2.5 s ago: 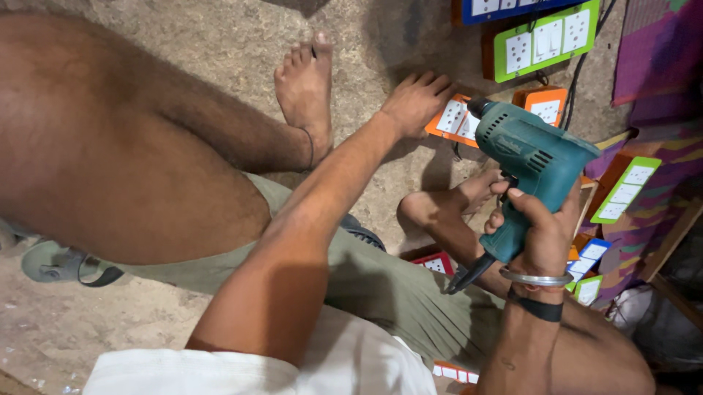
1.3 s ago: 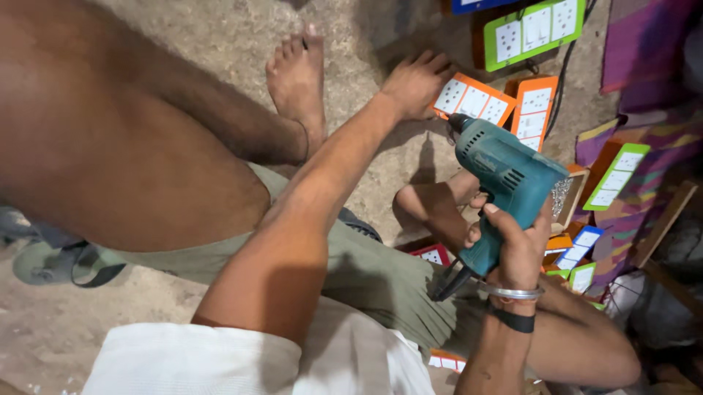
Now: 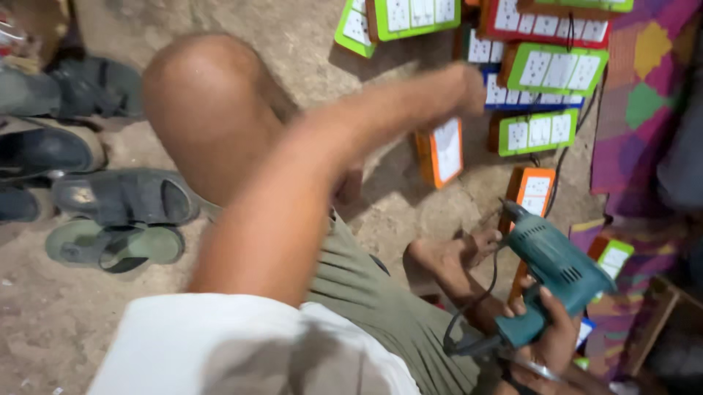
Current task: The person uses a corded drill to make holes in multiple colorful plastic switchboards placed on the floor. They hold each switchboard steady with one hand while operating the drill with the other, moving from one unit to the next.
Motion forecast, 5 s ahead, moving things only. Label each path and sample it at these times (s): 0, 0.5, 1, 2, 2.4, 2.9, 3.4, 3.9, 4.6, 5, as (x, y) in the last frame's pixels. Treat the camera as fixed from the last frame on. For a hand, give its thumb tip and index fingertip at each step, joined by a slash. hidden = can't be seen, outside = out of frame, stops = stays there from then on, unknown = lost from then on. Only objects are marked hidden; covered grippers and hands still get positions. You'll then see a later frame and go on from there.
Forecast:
teal corded drill: (552, 272) (548, 259) (553, 269) (540, 234) (534, 225) (537, 222) (564, 197) (561, 182) (557, 184) (567, 187)
orange switchboard: (442, 151) (435, 80) outside hidden hidden hidden hidden hidden hidden hidden
green switchboard: (580, 4) (580, 4) (542, 60) (481, 149) (481, 146) (481, 146) (481, 148) (474, 149) (477, 152) (475, 155)
right hand: (539, 285)/(539, 265) (534, 278)/(541, 262) (536, 282)/(558, 266) (518, 252)/(542, 230) (517, 247)/(539, 225) (517, 240)/(541, 220) (542, 214)/(565, 191) (547, 206)/(568, 182) (539, 201)/(566, 176) (557, 196)/(575, 183)

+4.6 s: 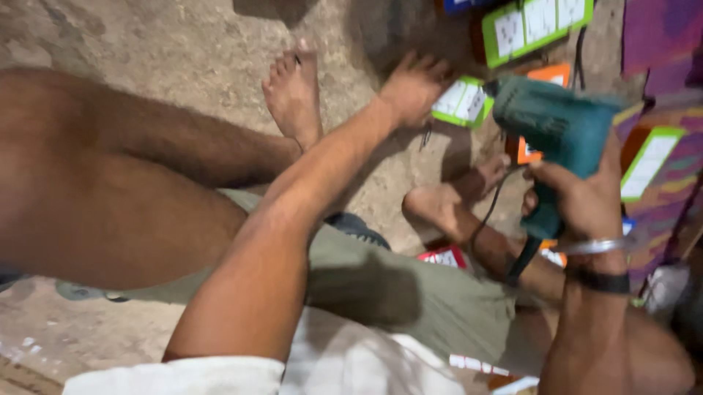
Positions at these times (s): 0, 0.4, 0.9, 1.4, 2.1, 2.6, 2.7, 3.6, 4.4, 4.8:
teal corded drill: (555, 134) (567, 138) (544, 150) (537, 124) (537, 119) (529, 116) (528, 118) (511, 178) (504, 168) (507, 175)
green switchboard: (456, 100) (457, 98) (461, 97) (465, 96) (467, 97) (462, 99) (461, 100) (476, 90) stops
left hand: (427, 116)/(453, 75) (434, 102)/(454, 67) (432, 113)/(447, 60) (433, 110)/(446, 58) (434, 110)/(448, 58) (436, 112)/(448, 61) (437, 111)/(447, 61) (435, 113)/(448, 56) stops
right hand: (533, 162)/(567, 119) (553, 155)/(579, 128) (524, 183)/(555, 136) (517, 158)/(548, 105) (520, 158)/(549, 104) (513, 155)/(548, 98) (510, 158)/(550, 102) (496, 207)/(523, 164) (489, 202)/(525, 153) (489, 206)/(518, 161)

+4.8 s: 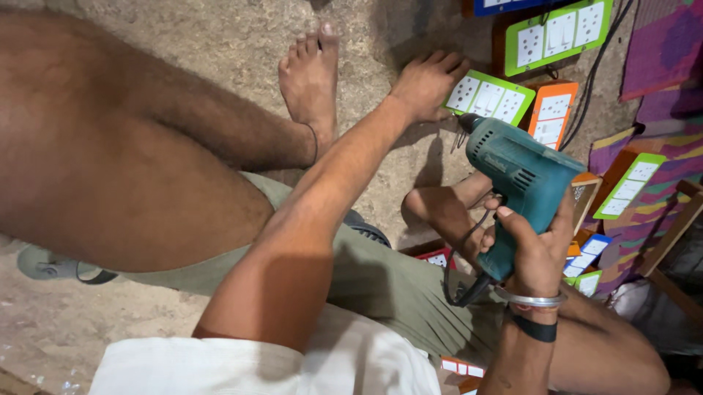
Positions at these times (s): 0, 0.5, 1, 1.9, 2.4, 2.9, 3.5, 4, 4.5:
teal corded drill: (523, 181) (522, 181) (511, 163) (533, 221) (573, 225) (549, 199) (535, 193) (531, 191) (554, 170)
green switchboard: hidden hidden outside outside (476, 65) (457, 86) (459, 93) stops
left hand: (447, 114)/(467, 61) (449, 115)/(469, 63) (457, 84)/(465, 69) outside (452, 87)/(493, 27) (427, 108)/(466, 64) stops
right hand: (504, 209)/(534, 169) (500, 211)/(538, 171) (493, 193)/(516, 161) (519, 243)/(525, 223) (547, 248)/(582, 222) (520, 230)/(557, 195) (511, 222)/(541, 189) (506, 218)/(541, 186) (532, 198)/(573, 157)

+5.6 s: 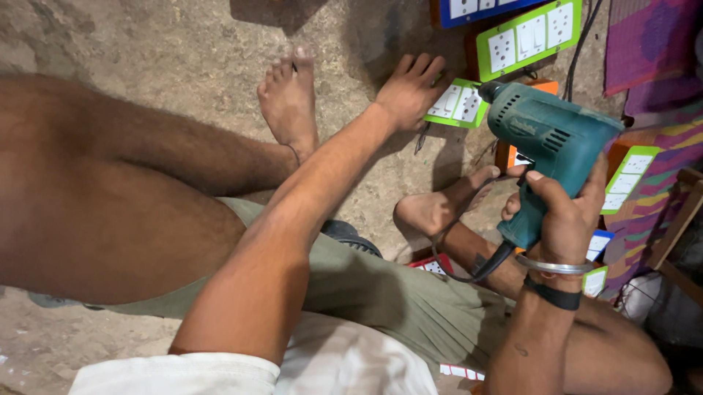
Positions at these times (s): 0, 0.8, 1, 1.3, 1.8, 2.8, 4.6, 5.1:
teal corded drill: (549, 143) (542, 164) (530, 152) (528, 143) (527, 139) (505, 188) (535, 229) (537, 218)
green switchboard: (451, 102) (459, 111) (458, 109) (460, 111) (459, 114) (472, 105) hidden hidden
right hand: (533, 175)/(572, 132) (524, 195)/(559, 154) (513, 183)/(543, 142) (512, 174)/(541, 131) (513, 175)/(544, 124) (486, 220)/(516, 183) (524, 250)/(541, 226) (522, 239)/(542, 217)

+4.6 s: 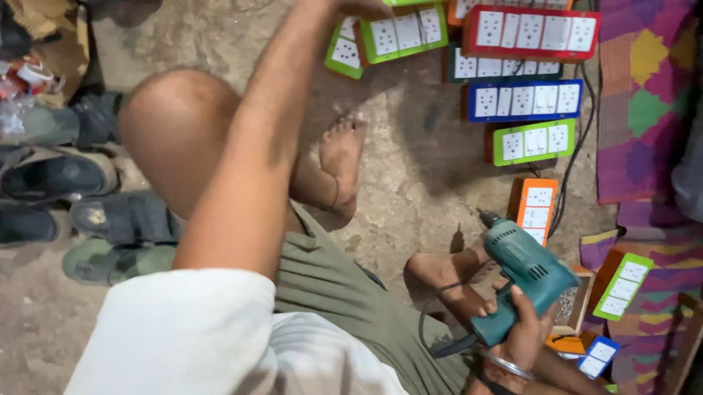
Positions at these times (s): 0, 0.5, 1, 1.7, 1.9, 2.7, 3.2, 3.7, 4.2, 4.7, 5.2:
teal corded drill: (525, 271) (528, 263) (551, 273) (527, 247) (525, 249) (526, 242) (526, 236) (554, 216) (547, 215) (545, 211) (538, 210)
long red switchboard: (532, 32) hidden hidden (451, 160) (451, 161) (452, 160) (452, 159) (446, 169) stops
right hand: (514, 287)/(531, 271) (513, 279)/(533, 265) (535, 287)/(562, 275) (509, 268)/(537, 247) (508, 269)/(534, 249) (508, 263)/(536, 242) (507, 258)/(545, 235) (539, 237)/(564, 213) (532, 238)/(561, 213) (528, 232)/(561, 204) (522, 235)/(552, 206)

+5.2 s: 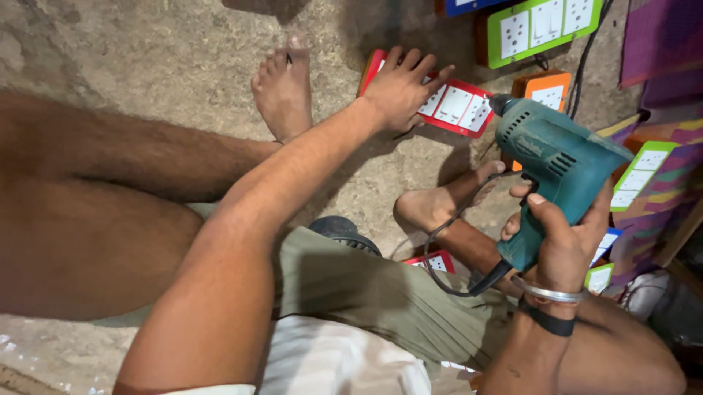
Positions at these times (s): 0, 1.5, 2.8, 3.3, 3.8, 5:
teal corded drill: (556, 162) (543, 153) (512, 121) (512, 155) (488, 168) (465, 143)
long red switchboard: (429, 94) (468, 100) (459, 103) (470, 88) (475, 83) (477, 69)
left hand: (418, 121)/(451, 65) (419, 108)/(431, 60) (418, 107)/(435, 48) (427, 97)/(442, 34) (426, 96)/(446, 28) (414, 91)/(445, 24)
right hand: (534, 199)/(576, 154) (520, 195)/(565, 144) (493, 163)/(535, 102) (484, 195)/(528, 139) (471, 210)/(502, 165) (447, 187)/(497, 129)

